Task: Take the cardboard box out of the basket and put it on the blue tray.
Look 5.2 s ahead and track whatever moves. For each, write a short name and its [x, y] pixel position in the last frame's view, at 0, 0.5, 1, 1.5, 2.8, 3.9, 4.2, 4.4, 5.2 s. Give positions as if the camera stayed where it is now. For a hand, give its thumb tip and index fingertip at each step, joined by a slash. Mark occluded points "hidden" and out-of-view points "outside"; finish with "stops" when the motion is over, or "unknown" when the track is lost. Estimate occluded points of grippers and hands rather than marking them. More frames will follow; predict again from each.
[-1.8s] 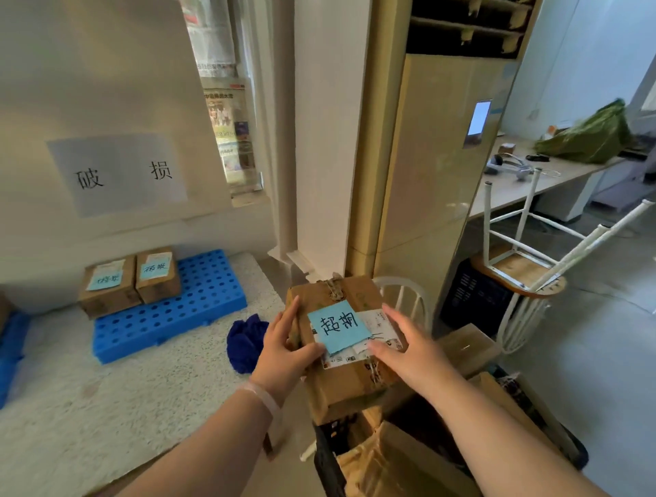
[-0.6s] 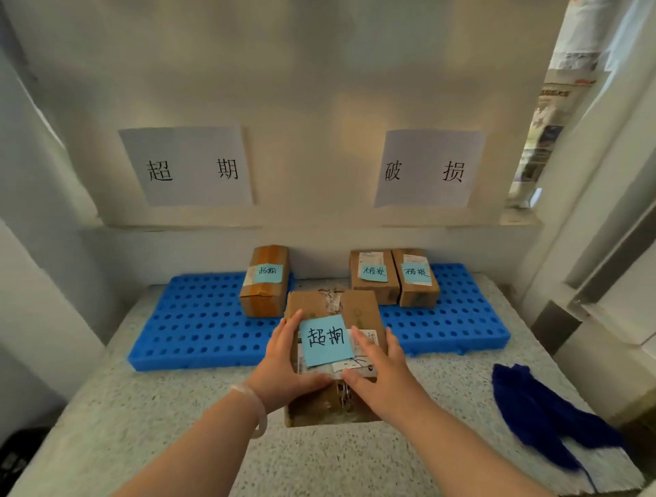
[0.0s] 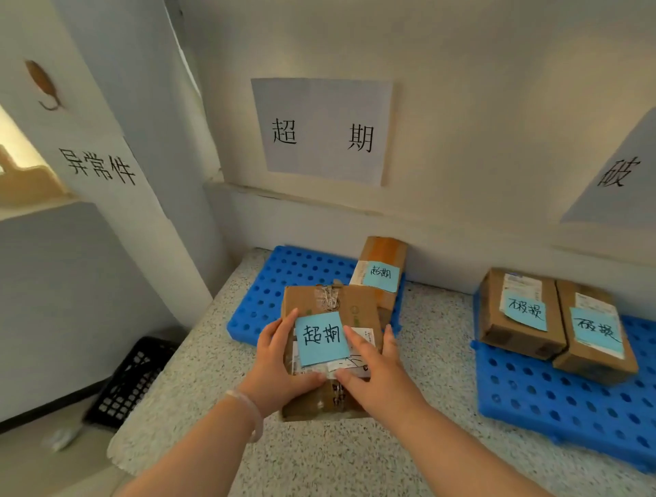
wide cardboard box with torn tape and blue 超期 note: [330, 350] [303, 324] [300, 310] [313, 288] hidden hidden hidden hidden hidden
left hand: [326, 373]/[297, 307] [264, 319]/[253, 273] [260, 290]/[257, 259] [273, 269]/[271, 242] outside unknown
right hand: [336, 370]/[343, 324] [269, 320]/[287, 290] [260, 299]/[284, 268] [272, 273]/[295, 247] outside unknown

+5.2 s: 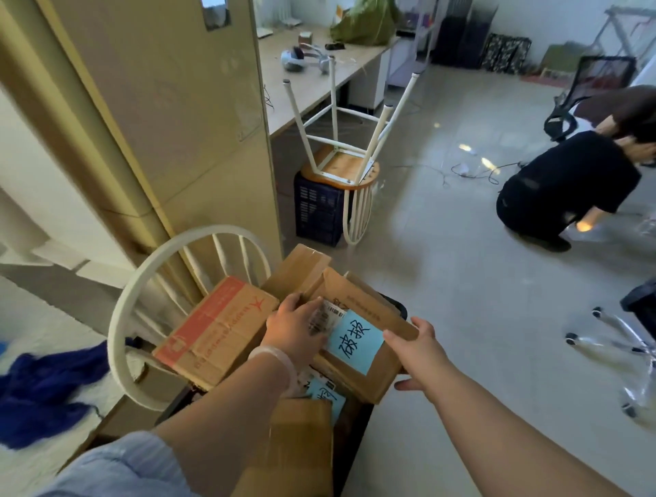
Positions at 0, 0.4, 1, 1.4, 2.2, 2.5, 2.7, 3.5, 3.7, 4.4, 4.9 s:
flat cardboard box with blue 破损 note: [354, 336] [319, 260] [160, 290] outside outside outside outside outside outside outside outside
left hand: [324, 329]/[322, 293] [302, 278]/[274, 224] [159, 370]/[82, 300] outside outside outside outside outside outside outside outside
right hand: [385, 332]/[410, 318] [368, 275]/[382, 271] [180, 339]/[209, 269] outside outside outside outside outside outside outside outside

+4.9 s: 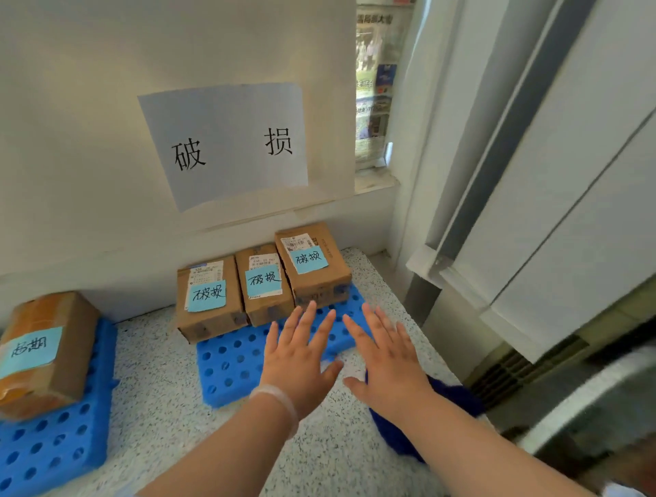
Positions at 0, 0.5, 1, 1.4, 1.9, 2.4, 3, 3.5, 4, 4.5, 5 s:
red-striped cardboard box with blue 超期 note: outside outside outside outside outside outside outside [527, 476] [348, 457] [272, 466] [260, 464]
left hand: [345, 353]/[331, 304] outside outside outside outside outside outside outside/[462, 451] outside/[274, 462] outside/[204, 476] outside/[178, 472]
right hand: [342, 369]/[350, 308] outside outside outside outside outside outside outside outside/[429, 439] outside/[328, 449] outside/[319, 442]

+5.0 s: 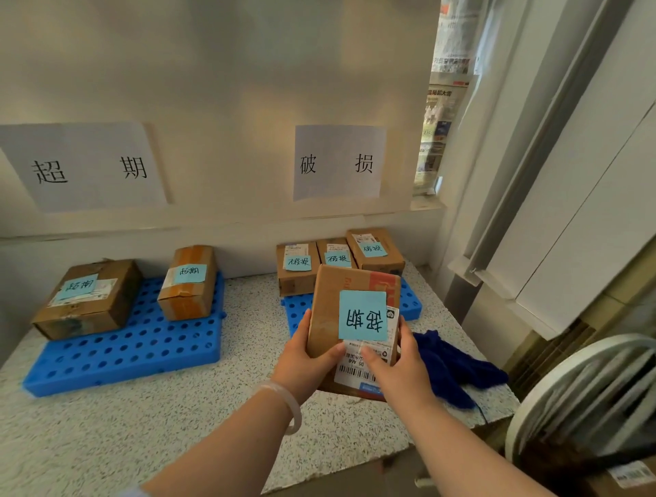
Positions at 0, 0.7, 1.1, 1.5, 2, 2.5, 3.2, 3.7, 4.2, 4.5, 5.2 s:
red-striped cardboard box with blue 超期 note: [355, 330] [354, 368] [348, 349] [345, 355] [348, 353] [342, 343] [332, 334] [305, 314] [251, 306] [198, 293] [84, 313]
left hand: [346, 344]/[320, 309] [333, 369]/[325, 318] [316, 335]/[278, 291] [320, 335]/[281, 294] [318, 349]/[298, 305] [321, 334]/[294, 283] [305, 317]/[288, 270] [307, 353]/[258, 286] [253, 337]/[217, 291] [199, 323]/[166, 288] [95, 354]/[61, 312]
right hand: [362, 348]/[395, 314] [368, 340]/[382, 295] [382, 330]/[390, 324] [384, 336]/[390, 332] [371, 339]/[395, 312] [360, 338]/[390, 317] [350, 339]/[371, 309] [321, 330]/[350, 328] [266, 320]/[284, 279] [214, 312]/[226, 272] [83, 367]/[121, 300]

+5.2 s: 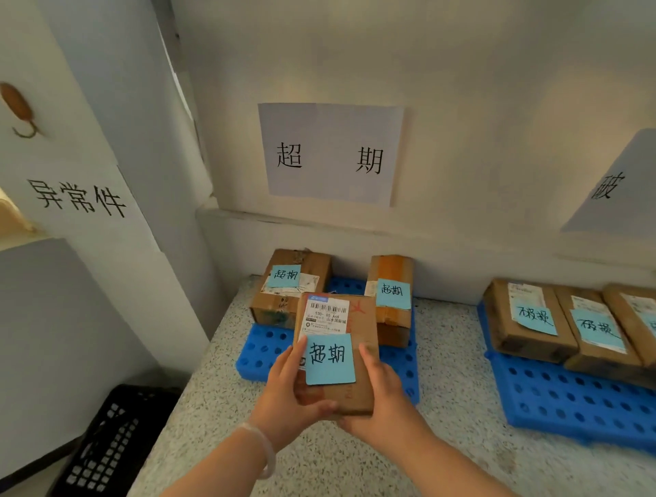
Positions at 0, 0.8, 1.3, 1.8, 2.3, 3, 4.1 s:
red-striped cardboard box with blue 超期 note: [336, 351] [331, 291] [315, 266] [297, 268] [287, 263] [332, 272] [401, 310]
narrow cardboard box with orange tape: [391, 298] [391, 298] [391, 298] [381, 294] [348, 293] hidden [337, 287]
left hand: [338, 402]/[303, 331] [329, 338]/[304, 273] [309, 292]/[288, 249] [287, 292]/[268, 255] [278, 288]/[259, 250] [322, 295]/[304, 253] [393, 334]/[382, 296]
right hand: [329, 418]/[365, 338] [322, 349]/[363, 283] [361, 278]/[374, 255] [362, 323]/[375, 292] [336, 323]/[341, 292] [387, 296]/[391, 273] [405, 330]/[423, 300]

